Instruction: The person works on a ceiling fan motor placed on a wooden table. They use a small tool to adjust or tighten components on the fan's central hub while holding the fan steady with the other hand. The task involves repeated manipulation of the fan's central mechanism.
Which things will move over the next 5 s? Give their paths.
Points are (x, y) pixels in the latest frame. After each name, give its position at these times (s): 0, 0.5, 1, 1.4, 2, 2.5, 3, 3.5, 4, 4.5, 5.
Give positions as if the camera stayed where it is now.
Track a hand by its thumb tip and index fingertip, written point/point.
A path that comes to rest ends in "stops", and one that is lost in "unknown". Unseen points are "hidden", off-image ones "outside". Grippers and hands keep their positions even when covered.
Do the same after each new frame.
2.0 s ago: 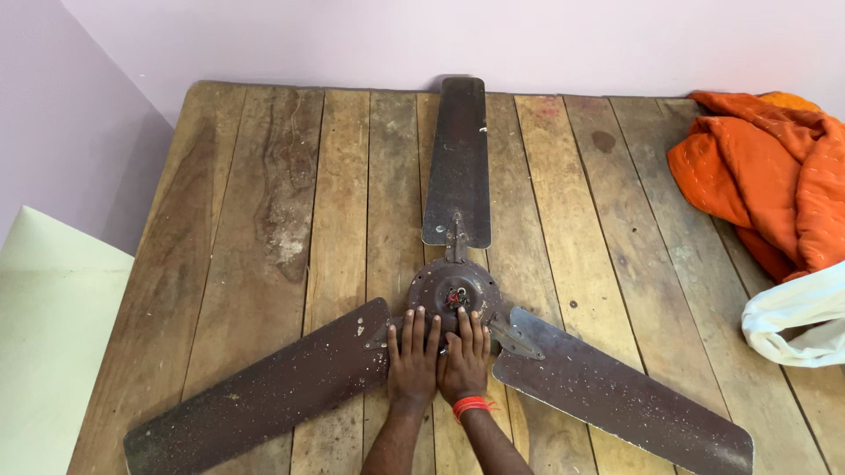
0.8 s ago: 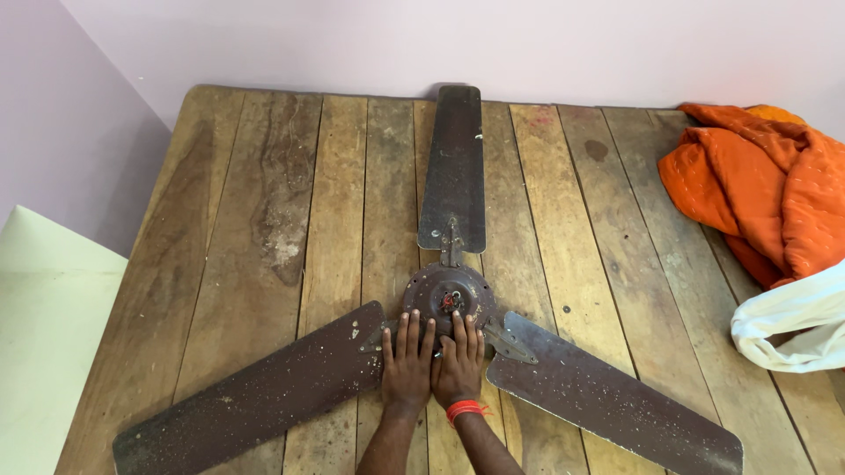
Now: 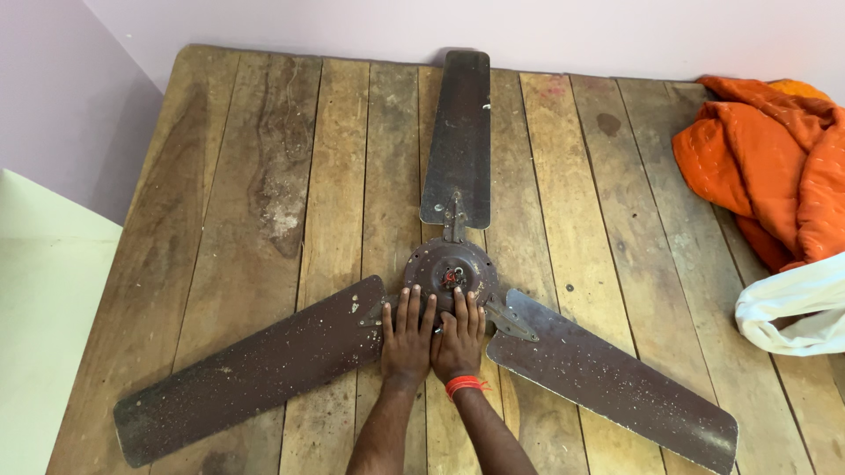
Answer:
small screwdriver: (438, 329) (439, 327) (439, 327) (440, 328) (439, 330) (443, 333) (461, 341) (514, 313) (508, 313) (500, 314) (507, 309)
right hand: (440, 327)/(443, 314) (441, 326)/(443, 311) (442, 326)/(443, 313) (442, 327)/(443, 314) (442, 328)/(444, 312) (445, 329)/(443, 316) (451, 333)/(455, 322) (507, 311)/(514, 306) (500, 313)/(510, 306) (491, 312)/(501, 301) (496, 307)/(504, 305)

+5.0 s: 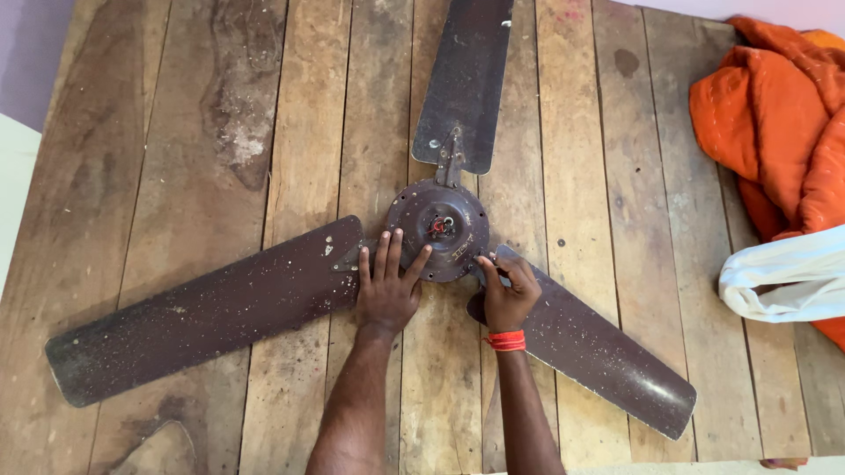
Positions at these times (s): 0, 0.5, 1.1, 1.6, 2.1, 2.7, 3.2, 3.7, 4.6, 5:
left hand: (422, 281)/(427, 244) (420, 280)/(426, 244) (425, 282)/(430, 246) (426, 273)/(440, 241) (466, 299)/(462, 263) (466, 290)/(463, 259) (466, 292)/(465, 260) stops
right hand: (483, 258)/(492, 257) (474, 261)/(478, 255) (491, 266)/(492, 252) (488, 265)/(490, 261) (483, 267)/(484, 256) (484, 259)/(491, 248) (491, 260)/(500, 251) (487, 265)/(487, 267) (487, 274)/(490, 277) (467, 282)/(489, 282)

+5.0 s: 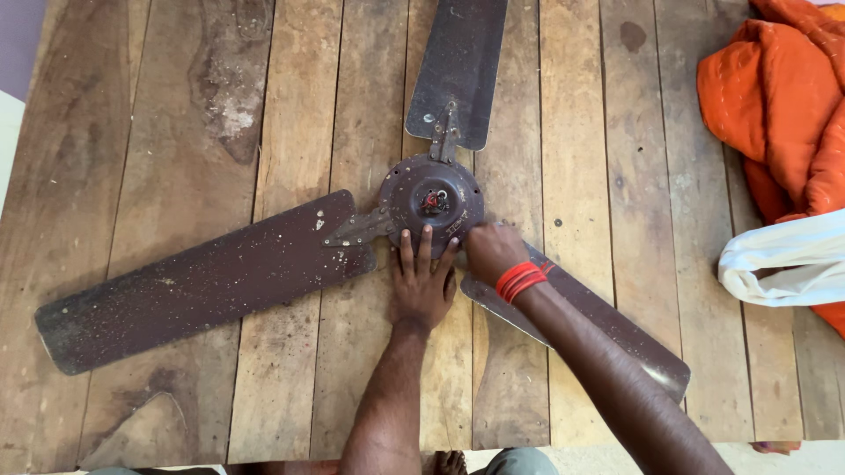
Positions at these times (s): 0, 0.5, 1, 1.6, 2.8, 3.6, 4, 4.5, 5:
small screwdriver: hidden hidden hidden hidden (481, 224) (489, 218) (490, 224) (504, 220) (507, 221)
left hand: (454, 275)/(454, 239) (452, 274)/(453, 239) (454, 306)/(430, 241) (440, 287)/(431, 240) (436, 280)/(436, 243) stops
right hand: (458, 259)/(481, 260) (473, 258)/(482, 255) (483, 253)/(483, 254) (484, 248)/(486, 249) (488, 240)/(491, 247) (482, 218)/(491, 222) (490, 225)/(497, 218) (505, 222)/(511, 213) (500, 210)/(501, 209)

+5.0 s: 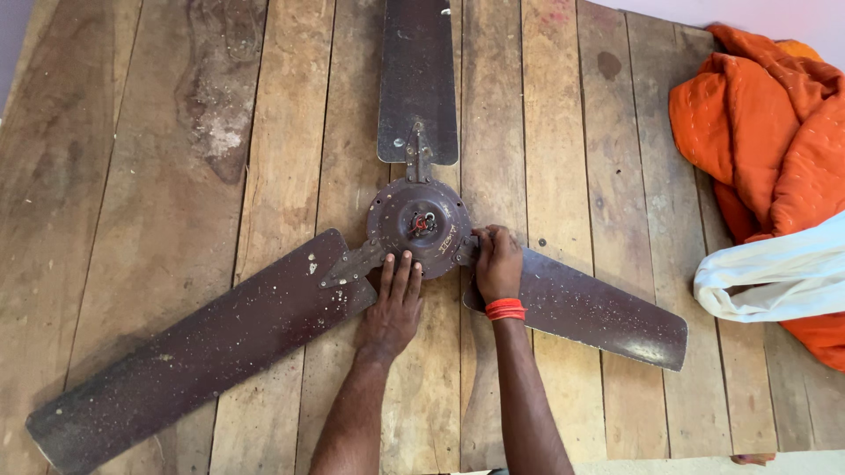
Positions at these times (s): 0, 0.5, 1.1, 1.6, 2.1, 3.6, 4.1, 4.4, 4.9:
small screwdriver: (489, 244) (492, 246) (475, 252) (473, 252) (474, 251) (476, 255) (476, 256) (475, 260) (481, 261)
right hand: (482, 233)/(483, 232) (495, 243)/(503, 234) (475, 256)/(478, 248) (473, 257)/(480, 246) (470, 250)/(477, 251) (479, 261)/(480, 255) (479, 263)/(482, 263) (471, 266)/(472, 258) (474, 258)/(484, 256)

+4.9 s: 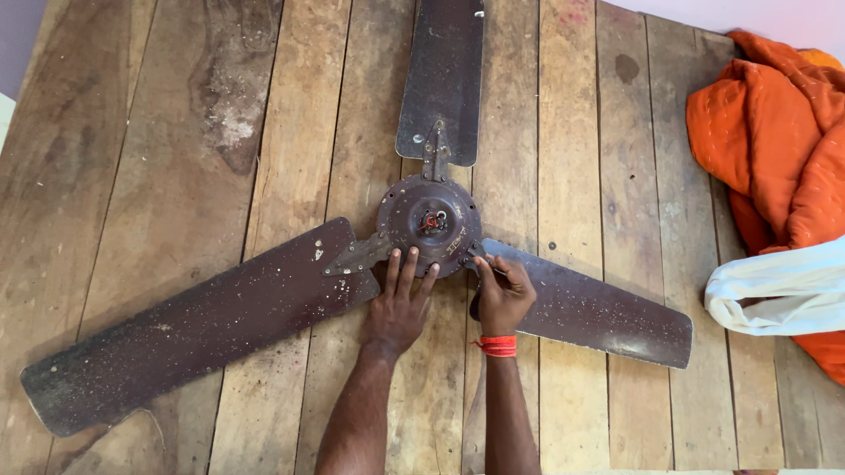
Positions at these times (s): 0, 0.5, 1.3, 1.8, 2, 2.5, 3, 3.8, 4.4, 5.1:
right hand: (481, 260)/(490, 258) (489, 260)/(495, 250) (476, 262)/(482, 271) (487, 267)/(484, 270) (489, 266)/(496, 271) (476, 262)/(487, 267) (483, 262)/(485, 264) (482, 249)/(476, 242) (476, 279)/(473, 278) (479, 254)/(488, 243)

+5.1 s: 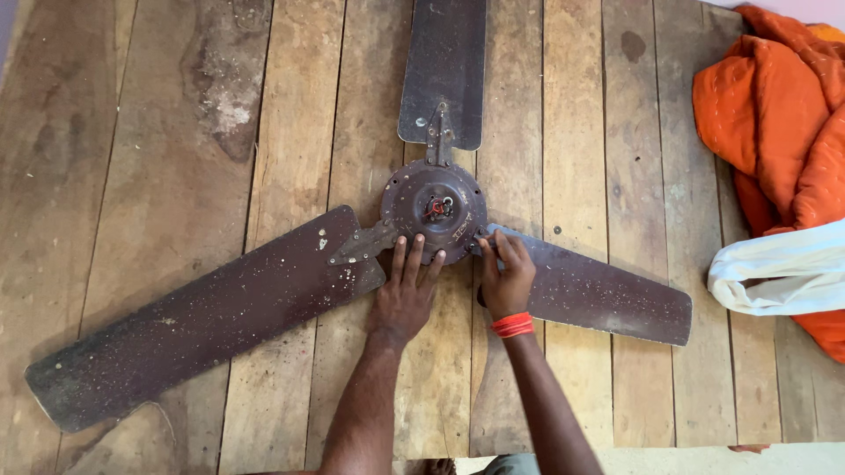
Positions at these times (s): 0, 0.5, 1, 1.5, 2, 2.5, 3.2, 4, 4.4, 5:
small screwdriver: (486, 239) (491, 243) (493, 245) (494, 243) (488, 242) (489, 239) (492, 244) (488, 238) (491, 241) (441, 265)
right hand: (483, 240)/(492, 229) (492, 242)/(502, 244) (498, 248)/(503, 240) (493, 242)/(507, 232) (487, 247)/(490, 238) (490, 243)/(484, 232) (486, 244)/(497, 238) (488, 240)/(492, 230) (484, 238)/(493, 236) (436, 279)/(443, 278)

